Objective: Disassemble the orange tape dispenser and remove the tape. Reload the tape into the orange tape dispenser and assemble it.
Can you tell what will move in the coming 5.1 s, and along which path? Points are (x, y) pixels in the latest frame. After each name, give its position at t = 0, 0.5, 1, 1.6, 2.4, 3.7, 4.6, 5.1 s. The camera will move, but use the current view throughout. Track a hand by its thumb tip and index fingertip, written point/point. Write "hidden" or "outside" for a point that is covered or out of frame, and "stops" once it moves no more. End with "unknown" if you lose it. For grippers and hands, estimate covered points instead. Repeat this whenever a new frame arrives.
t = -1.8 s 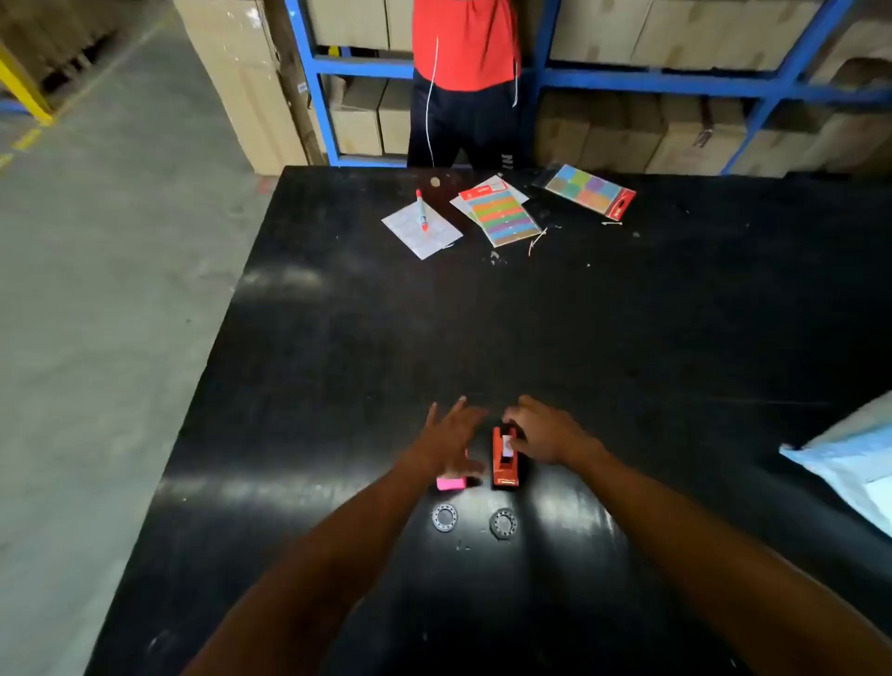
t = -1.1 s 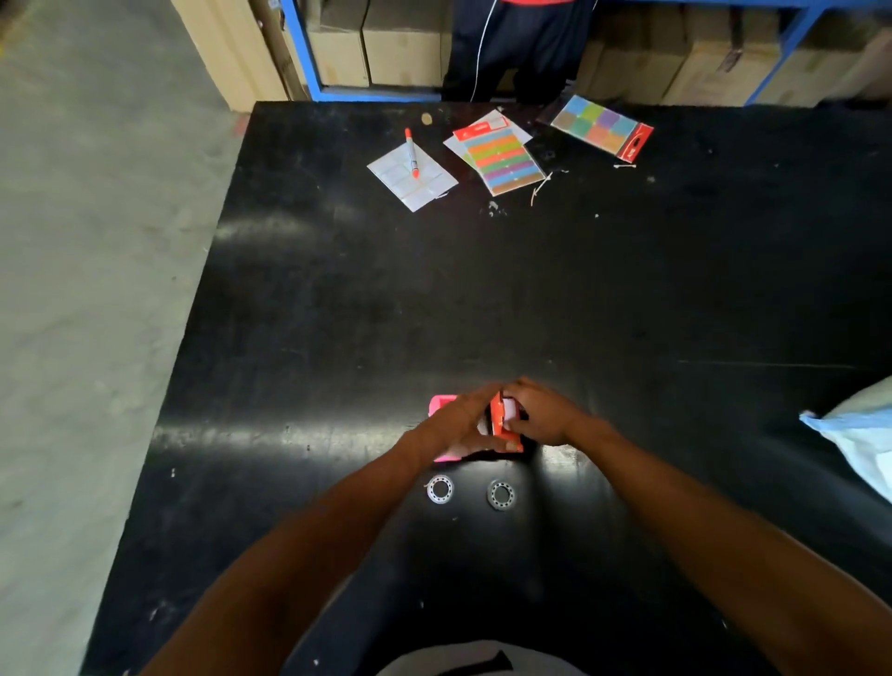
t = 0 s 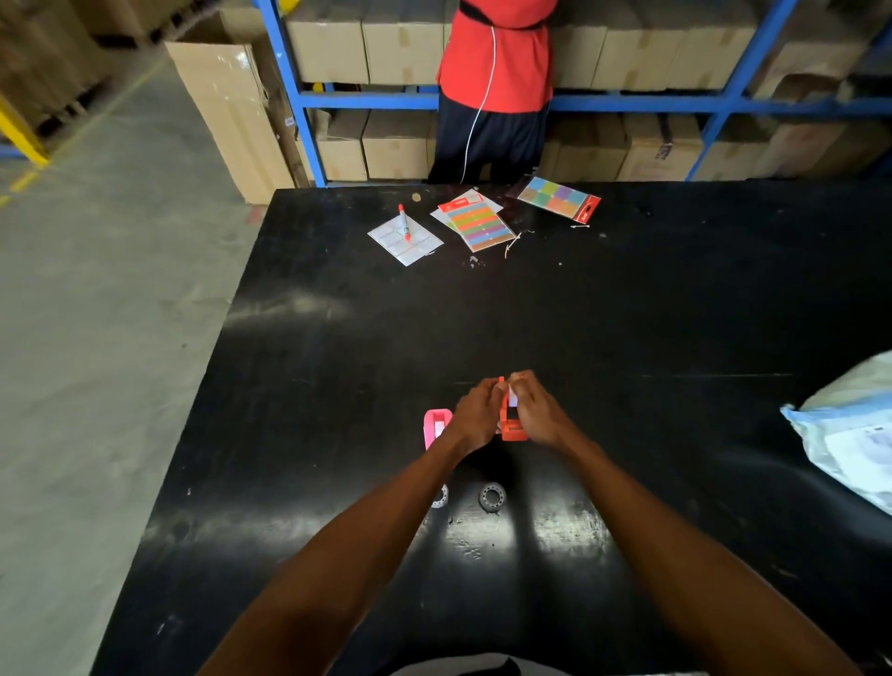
orange tape dispenser body: (513, 417) (531, 429) (523, 432) (544, 446) (607, 462) (546, 470) (543, 459) (535, 456)
orange tape dispenser side cover: (502, 406) (498, 433) (497, 451) (500, 443) (506, 429) stops
small tape roll: (511, 397) (526, 405) (519, 409) (542, 422) (545, 500) (542, 494) stops
small tape roll: (492, 496) (492, 496) (492, 496) (492, 496) (492, 496) (521, 452) (526, 445) (524, 441)
left hand: (504, 382)/(512, 394) (496, 430)/(482, 418) (487, 426)/(477, 416) (540, 415)/(538, 413) (545, 504)/(541, 488) (530, 465)/(521, 444) (516, 436)/(511, 428) (522, 429)/(516, 429)
right hand: (513, 377)/(507, 393) (530, 393)/(511, 399) (526, 399)/(507, 402) (553, 409)/(535, 406) (617, 427)/(597, 425) (548, 438)/(534, 436) (541, 427)/(524, 423) (532, 429)/(514, 432)

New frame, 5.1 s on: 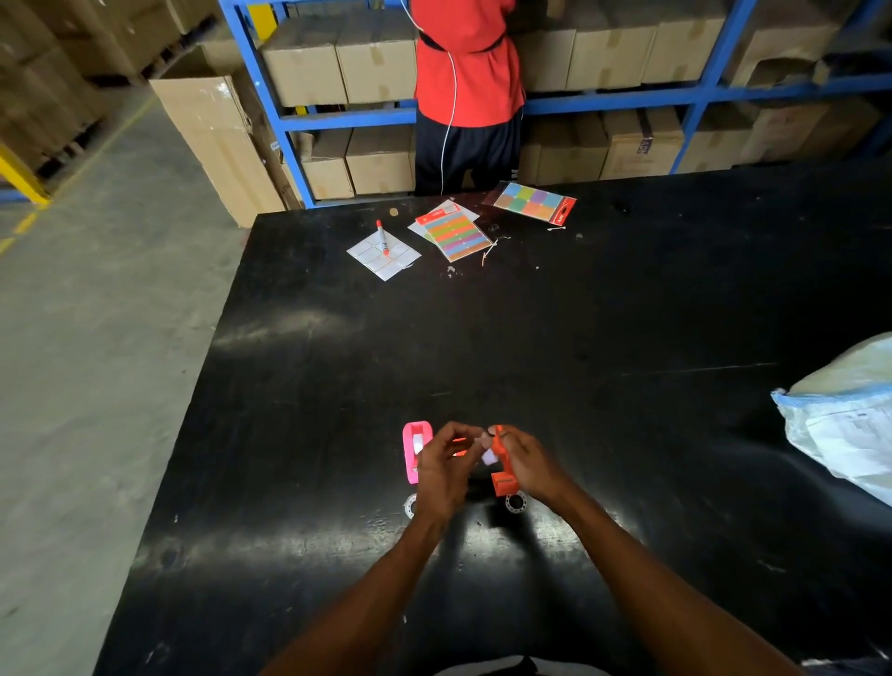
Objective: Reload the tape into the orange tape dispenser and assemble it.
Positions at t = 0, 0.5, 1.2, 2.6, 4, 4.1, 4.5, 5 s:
orange tape dispenser body: (505, 464) (507, 460) (514, 465) (518, 460) (519, 435) (521, 439) (519, 441) (513, 438)
orange tape dispenser side cover: (459, 449) (459, 449) (459, 449) (459, 449) (500, 420) (502, 425) stops
small tape roll: (489, 450) (491, 444) (499, 451) (511, 436) (514, 413) (515, 416) (514, 417) (508, 415)
left hand: (487, 439)/(481, 439) (486, 445)/(482, 431) (495, 453)/(489, 442) (461, 418)/(457, 410) (506, 419)/(499, 405) (511, 419)/(502, 408) (510, 418)/(504, 410) (503, 418)/(499, 410)
right hand: (500, 437)/(483, 441) (504, 432)/(486, 441) (507, 439)/(492, 443) (516, 426)/(496, 428) (522, 402)/(501, 399) (524, 404)/(505, 403) (524, 404)/(501, 403) (516, 402)/(494, 401)

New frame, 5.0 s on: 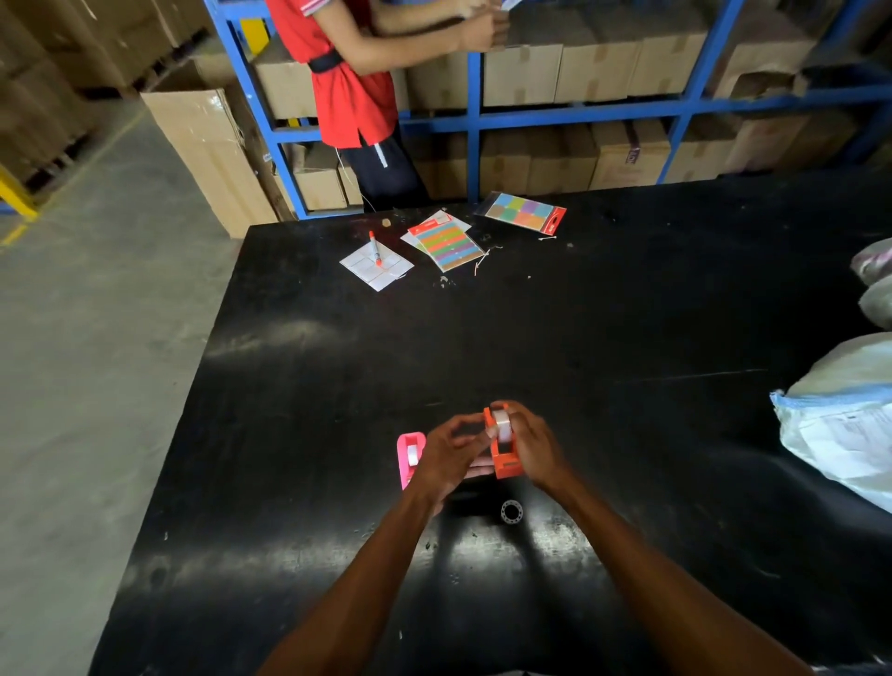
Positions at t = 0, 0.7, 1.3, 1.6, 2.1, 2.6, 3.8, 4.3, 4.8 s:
orange tape dispenser body: (507, 449) (481, 439) (473, 436) (474, 439) (473, 435) (450, 420) (468, 417) (463, 423) (473, 442)
orange tape dispenser side cover: (492, 442) (465, 431) (459, 428) (458, 430) (456, 427) (435, 412) (454, 409) (449, 417) (461, 434)
small tape roll: (502, 425) (475, 416) (472, 411) (471, 412) (469, 415) (447, 400) (464, 402) (459, 410) (474, 428)
left hand: (497, 429)/(493, 421) (461, 417)/(491, 424) (462, 408)/(485, 413) (460, 411)/(484, 420) (460, 410)/(482, 413) (439, 407)/(466, 414) (456, 406)/(487, 414) (450, 412)/(480, 418) (455, 435)/(456, 431)
right hand: (510, 413)/(488, 412) (489, 404)/(478, 386) (469, 417)/(469, 404) (468, 424)/(468, 404) (472, 399)/(471, 403) (459, 427)/(455, 426) (458, 444)/(474, 409) (459, 454)/(479, 392) (479, 434)/(457, 424)

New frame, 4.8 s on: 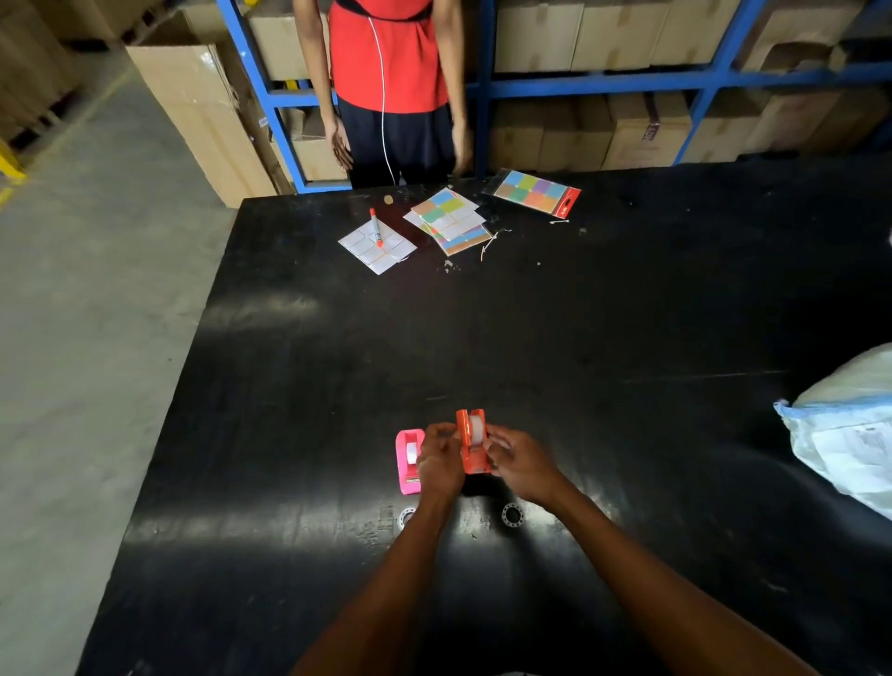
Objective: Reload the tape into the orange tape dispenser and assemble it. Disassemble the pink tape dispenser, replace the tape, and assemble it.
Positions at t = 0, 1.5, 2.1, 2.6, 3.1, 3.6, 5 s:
orange tape dispenser body: (477, 447) (467, 457) (464, 462) (455, 446) stops
orange tape dispenser side cover: (464, 439) (455, 449) (452, 458) (435, 446) stops
pink tape dispenser: (410, 461) (410, 461) (410, 461) (410, 461) (402, 458) (393, 457) (366, 475)
small tape roll: (477, 429) (464, 448) stops
left hand: (457, 437)/(458, 433) (463, 466)/(470, 447) (415, 460)/(422, 440) (389, 502)/(377, 456) (416, 497)/(401, 429) (410, 491)/(400, 429) (387, 454)/(399, 444)
right hand: (483, 439)/(460, 430) (471, 462)/(456, 450) (477, 459)/(468, 448) (450, 466)/(440, 459) (416, 470)/(412, 445) (407, 463)/(408, 440) (399, 462)/(398, 450)

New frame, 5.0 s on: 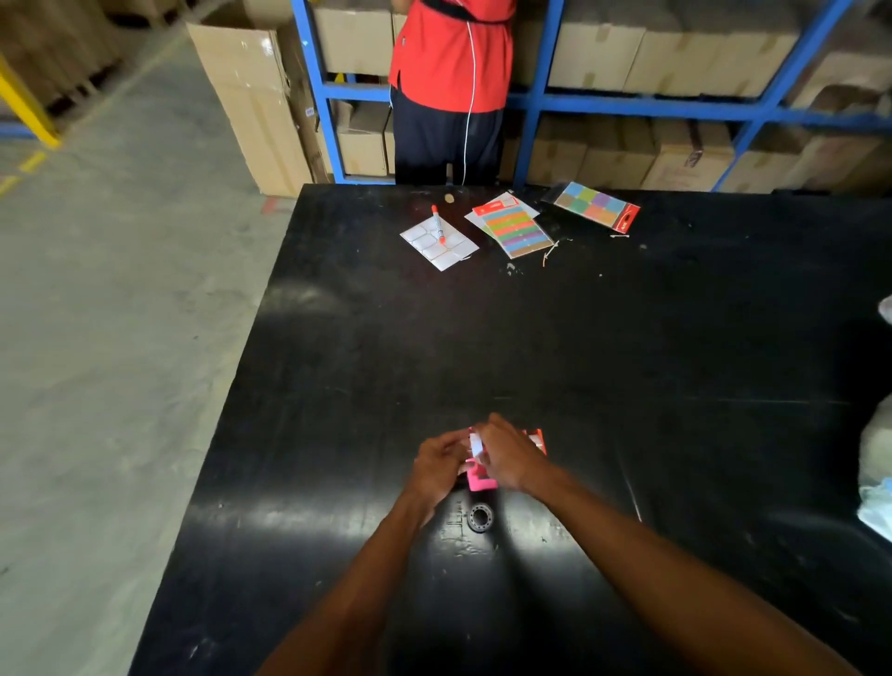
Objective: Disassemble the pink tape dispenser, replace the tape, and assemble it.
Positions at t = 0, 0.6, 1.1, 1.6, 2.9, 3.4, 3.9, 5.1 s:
small tape roll: (479, 517) (479, 517) (479, 517) (479, 517) (484, 468) (490, 465) (484, 464) (483, 443)
small tape roll: (477, 445) (497, 461) (512, 517) hidden (516, 523) stops
left hand: (471, 448)/(482, 439) (470, 460)/(479, 458) (467, 471)/(474, 465) (456, 473)/(463, 467) (477, 475)/(484, 471) (482, 473)/(489, 471) (480, 470)/(483, 467) (468, 460)/(457, 430)
right hand: (482, 457)/(479, 445) (495, 477)/(501, 461) (514, 528)/(515, 511) (482, 523)/(496, 485) (483, 488)/(485, 461) (485, 479)/(492, 462) (481, 485)/(489, 454) (481, 451)/(481, 428)

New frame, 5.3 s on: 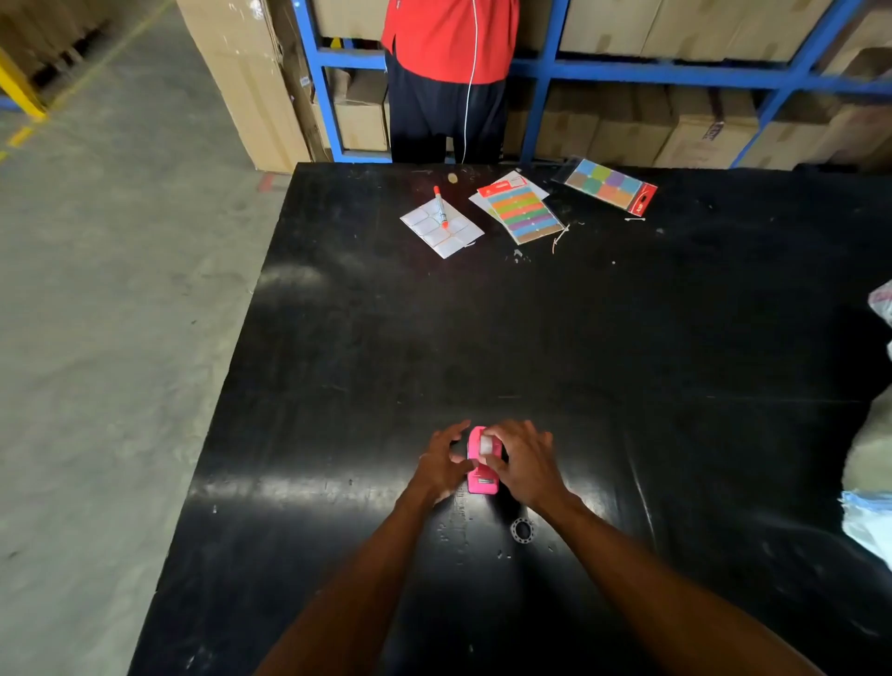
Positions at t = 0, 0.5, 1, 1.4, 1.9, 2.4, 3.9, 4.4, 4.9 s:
left hand: (477, 467)/(467, 427) (478, 467)/(477, 430) (475, 467)/(474, 431) (477, 468)/(475, 431) (473, 448)/(476, 428) (472, 450)/(476, 431) (483, 443)/(486, 429) stops
right hand: (482, 454)/(484, 436) (485, 454)/(488, 435) (483, 455)/(483, 433) (483, 459)/(483, 436) (487, 464)/(481, 444) (483, 463)/(480, 445) (497, 456)/(489, 449) (495, 458)/(485, 448) (500, 461)/(494, 452)

